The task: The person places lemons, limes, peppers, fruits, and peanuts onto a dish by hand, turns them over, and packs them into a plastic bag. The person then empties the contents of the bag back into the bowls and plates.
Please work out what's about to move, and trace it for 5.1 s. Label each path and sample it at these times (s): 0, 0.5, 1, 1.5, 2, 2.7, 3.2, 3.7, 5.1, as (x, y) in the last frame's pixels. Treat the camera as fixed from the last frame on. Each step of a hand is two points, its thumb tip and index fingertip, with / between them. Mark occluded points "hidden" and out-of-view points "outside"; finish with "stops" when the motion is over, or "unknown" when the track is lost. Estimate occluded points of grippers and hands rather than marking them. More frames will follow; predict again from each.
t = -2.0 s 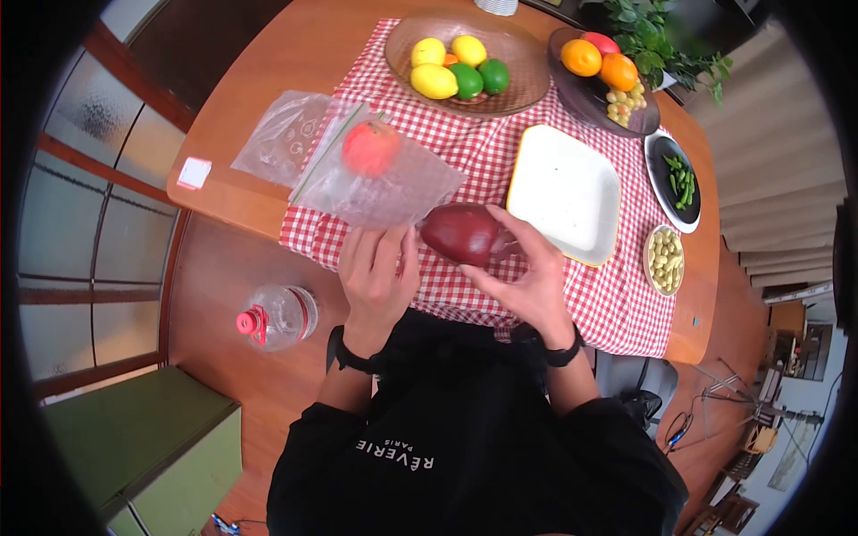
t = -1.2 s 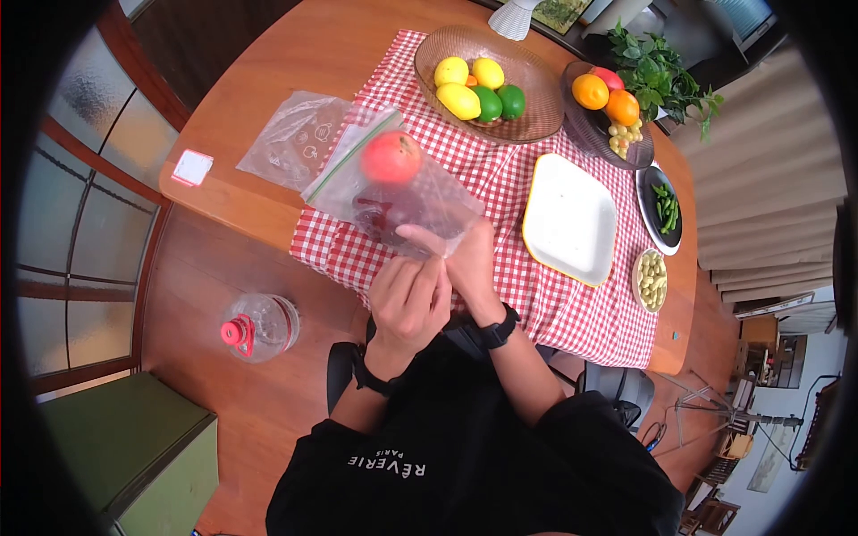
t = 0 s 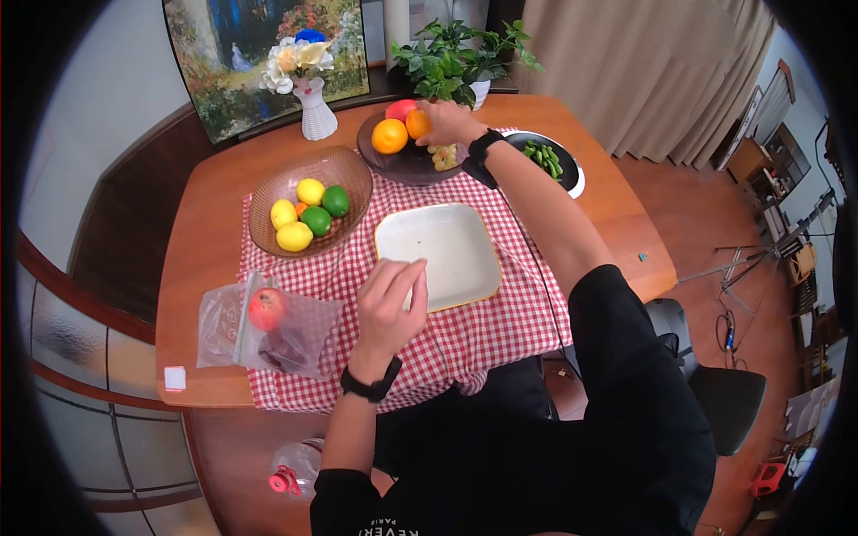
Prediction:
clear zip bag with green seal: (287, 327) (287, 327) (287, 327) (287, 327) (287, 327) (287, 327) (287, 327) (287, 327) (270, 331)
round deep orange: (420, 123) (453, 174) (447, 243) (439, 248) (441, 249) (437, 252) (438, 252) (438, 247) (327, 342)
left hand: (418, 274)/(421, 263) (390, 220)/(390, 213) (430, 265)/(431, 229) (427, 271)/(426, 231) (434, 270)/(433, 228) (433, 273)/(434, 233) (433, 274)/(436, 231) (433, 270)/(437, 230) (297, 353)/(287, 347)
right hand: (421, 141)/(419, 103) (446, 191)/(459, 150) (460, 262)/(446, 219) (464, 251)/(453, 232) (458, 262)/(447, 232) (458, 262)/(445, 239) (453, 264)/(444, 234) (449, 268)/(441, 228) (325, 361)/(329, 323)

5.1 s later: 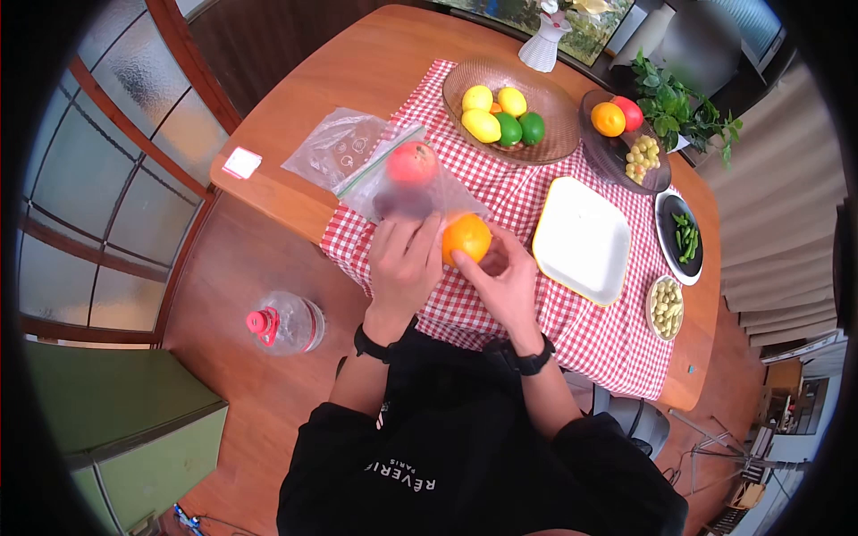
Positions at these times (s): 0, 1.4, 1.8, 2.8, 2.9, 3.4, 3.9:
clear zip bag with green seal: (406, 188) (419, 192) (420, 189) (419, 183) (418, 183) (423, 185) (439, 187)
pinkish-red pomegranate: (412, 165) (420, 169) (427, 167) (425, 163) (424, 163) (429, 165) (435, 165)
round deep orange: (465, 240) (467, 209) (467, 207) (463, 202) (463, 204) (465, 203) (470, 207)
left hand: (439, 229)/(439, 217) (457, 242)/(457, 236) (453, 230)/(453, 221) (456, 232)/(458, 221) (455, 230)/(456, 218) (462, 236)/(463, 223) (483, 254)/(486, 233)
right hand: (455, 257)/(479, 225) (450, 234)/(469, 176) (460, 229)/(479, 180) (458, 221)/(482, 178) (458, 222)/(481, 180) (498, 231)/(512, 193) (634, 243)/(630, 234)

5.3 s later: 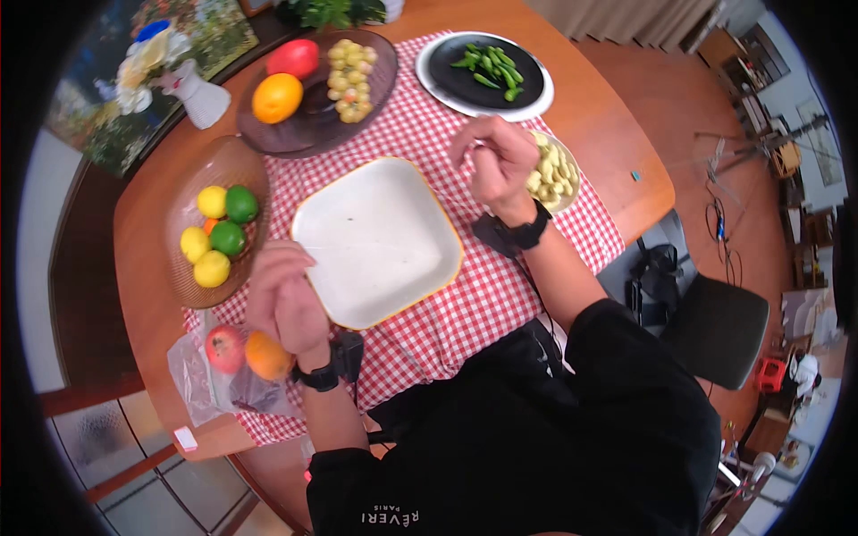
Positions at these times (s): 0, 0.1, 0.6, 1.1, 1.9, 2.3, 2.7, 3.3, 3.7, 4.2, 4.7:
oval yellowish orange: (276, 98) (276, 98) (276, 98) (271, 101) (376, 221) (380, 232) (379, 251) (373, 251) (377, 244) (376, 244) (372, 238)
left hand: (291, 281)/(301, 262) (291, 308)/(300, 289) (270, 289)/(276, 265) (270, 291)/(275, 280) (358, 240)/(339, 214) (371, 256)/(354, 214) (371, 266)/(352, 220) (361, 273)/(349, 223) (376, 272)/(363, 219) (372, 274)/(356, 219) (367, 270)/(357, 220)
right hand: (485, 149)/(462, 145) (483, 149)/(458, 142) (305, 81)/(267, 63) (283, 115)/(262, 83) (406, 242)/(363, 200) (388, 248)/(374, 210) (395, 272)/(372, 236) (392, 264)/(378, 224) (393, 263)/(376, 212) stops

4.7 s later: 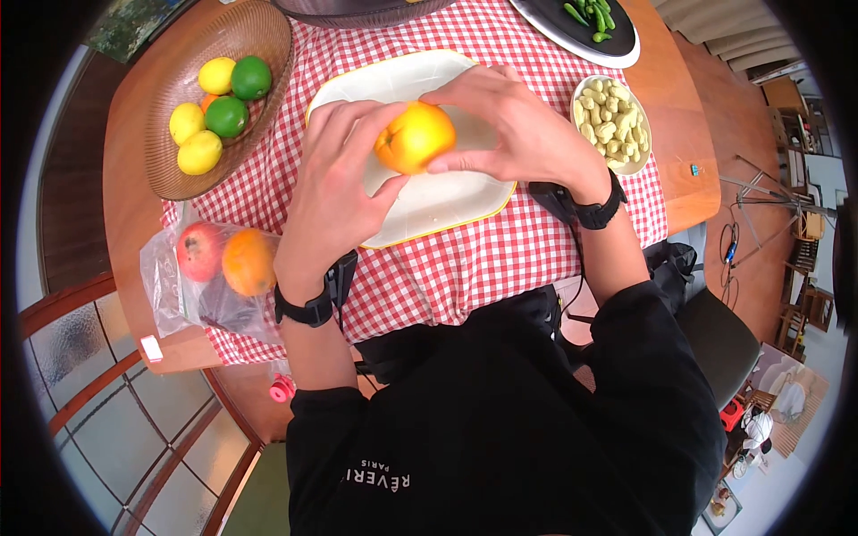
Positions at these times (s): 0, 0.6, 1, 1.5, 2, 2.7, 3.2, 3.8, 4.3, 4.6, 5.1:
oval yellowish orange: (414, 137) (428, 148) (419, 137) (415, 134) (424, 148) (425, 149) (428, 128) (478, 93) (474, 97) (501, 90) (454, 135)
left hand: (397, 175)/(403, 108) (421, 183)/(412, 116) (409, 175)/(393, 109) (403, 173)/(402, 107) (420, 180)/(411, 106) (416, 188)/(405, 116) (413, 174)/(393, 97) (345, 310)/(328, 311) (276, 323)/(257, 331) (270, 331)/(259, 340) (282, 331)/(269, 339)
right hand: (440, 175)/(425, 102) (442, 173)/(426, 109) (466, 152)/(435, 104) (454, 166)/(435, 109) (442, 181)/(424, 110) (438, 187)/(416, 114) (443, 164)/(431, 77) (462, 142)/(486, 61) (461, 142)/(483, 65) (480, 124)/(497, 68) (465, 155)/(476, 91)

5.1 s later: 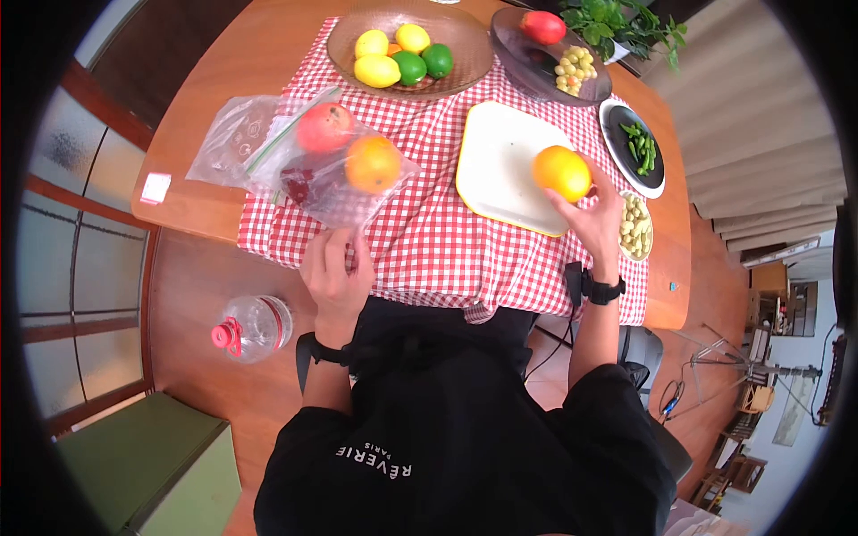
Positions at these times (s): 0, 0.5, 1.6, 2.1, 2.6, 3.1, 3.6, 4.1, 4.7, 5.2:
clear zip bag with green seal: (335, 163) (335, 162) (315, 169) (308, 188) (319, 185) (326, 187) (337, 181) (346, 182) (356, 168) (426, 169)
pinkish-red pomegranate: (324, 129) (325, 127) (305, 137) (285, 165) (298, 161) (304, 152) (315, 146) (329, 152) (340, 146) hidden
dark red apple: (310, 181) (308, 180) (301, 191) (305, 214) (317, 215) (312, 213) (323, 211) (335, 207) (351, 198) (431, 179)
round deep orange: (373, 163) (373, 163) (361, 161) (349, 161) (365, 164) (371, 169) (385, 167) (391, 166) (392, 155) (440, 54)
oval yellowish orange: (560, 174) (572, 178) (376, 214) (383, 211) (391, 218) (388, 230) (399, 235) (404, 226) (418, 213) (497, 111)
left hand: (354, 233)/(346, 228) (350, 233)/(342, 235) (349, 239)/(342, 237) (369, 242)/(359, 239) (381, 248)/(371, 243) (377, 264)/(366, 259) (382, 268)/(368, 264) (393, 258)/(381, 252) (350, 237)/(338, 212) (302, 157)/(317, 137)
right hand: (565, 186)/(582, 158) (580, 186)/(594, 162) (362, 240)/(385, 188) (382, 228)/(396, 187) (391, 226)/(398, 189) (388, 249)/(424, 175) (398, 255)/(384, 203) (399, 219)/(401, 201) (416, 199)/(407, 186) (515, 83)/(442, 60)

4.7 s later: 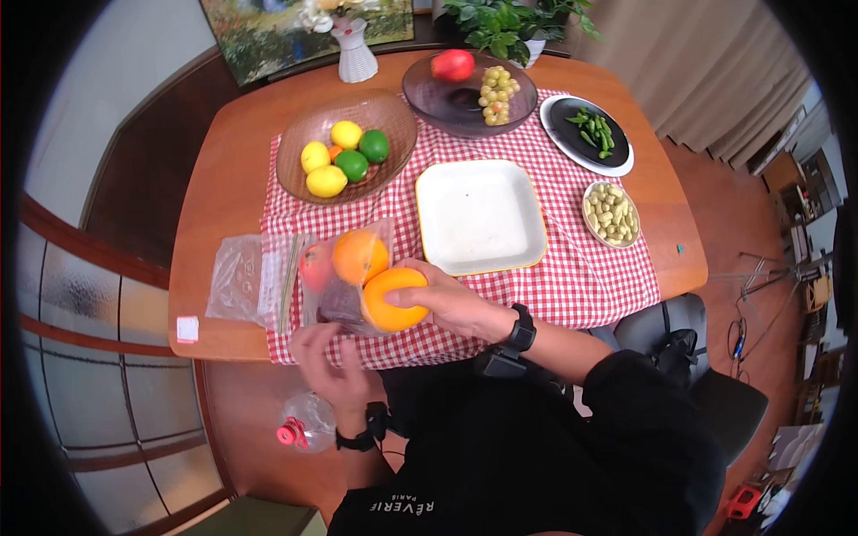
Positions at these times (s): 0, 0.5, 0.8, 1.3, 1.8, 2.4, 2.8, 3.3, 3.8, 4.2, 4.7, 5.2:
clear zip bag with green seal: (335, 279) (390, 275) (359, 203) (408, 80) (412, 77) (410, 73) (447, 46) (449, 47) (460, 52) (456, 41) (463, 47) (463, 41)
pinkish-red pomegranate: (316, 265) hidden hidden hidden (386, 66) (404, 55) (455, 32) (468, 35) (481, 53) (475, 41) (478, 49) (472, 63)
dark red apple: (341, 304) (374, 284) (311, 219) (389, 101) (418, 95) (429, 93) (430, 67) (437, 55) (440, 63) (442, 59) (451, 68) (439, 99)
round deep orange: (361, 256) (331, 190) (279, 67) (422, 32) (436, 65) (448, 86) (456, 84) (443, 84) (446, 84) (446, 87) hidden hidden
oval yellowish orange: (395, 299) (388, 226) (393, 89) (486, 74) (491, 83) (469, 107) (479, 108) stops
left hand: (349, 337)/(331, 321) (288, 289)/(296, 265) (288, 238)/(327, 206) (308, 99)/(338, 84) (376, 70)/(374, 69) (389, 48)/(388, 56) (436, 30)/(425, 29) (416, 37)/(389, 22) (436, 36)/(429, 37) (444, 32)/(438, 36) (459, 41)/(453, 42) (449, 35)/(446, 34)
right hand: (384, 293)/(380, 279) (375, 213)/(335, 200) (414, 30)/(303, 71) (503, 33)/(447, 44) (475, 71)/(468, 74) (457, 122)/(465, 83) (445, 69)/(472, 9) (484, 16)/(495, 21) (481, 26)/(480, 25) (481, 9)/(482, 9) (483, 20)/(492, 22) (468, 38)/(474, 41)

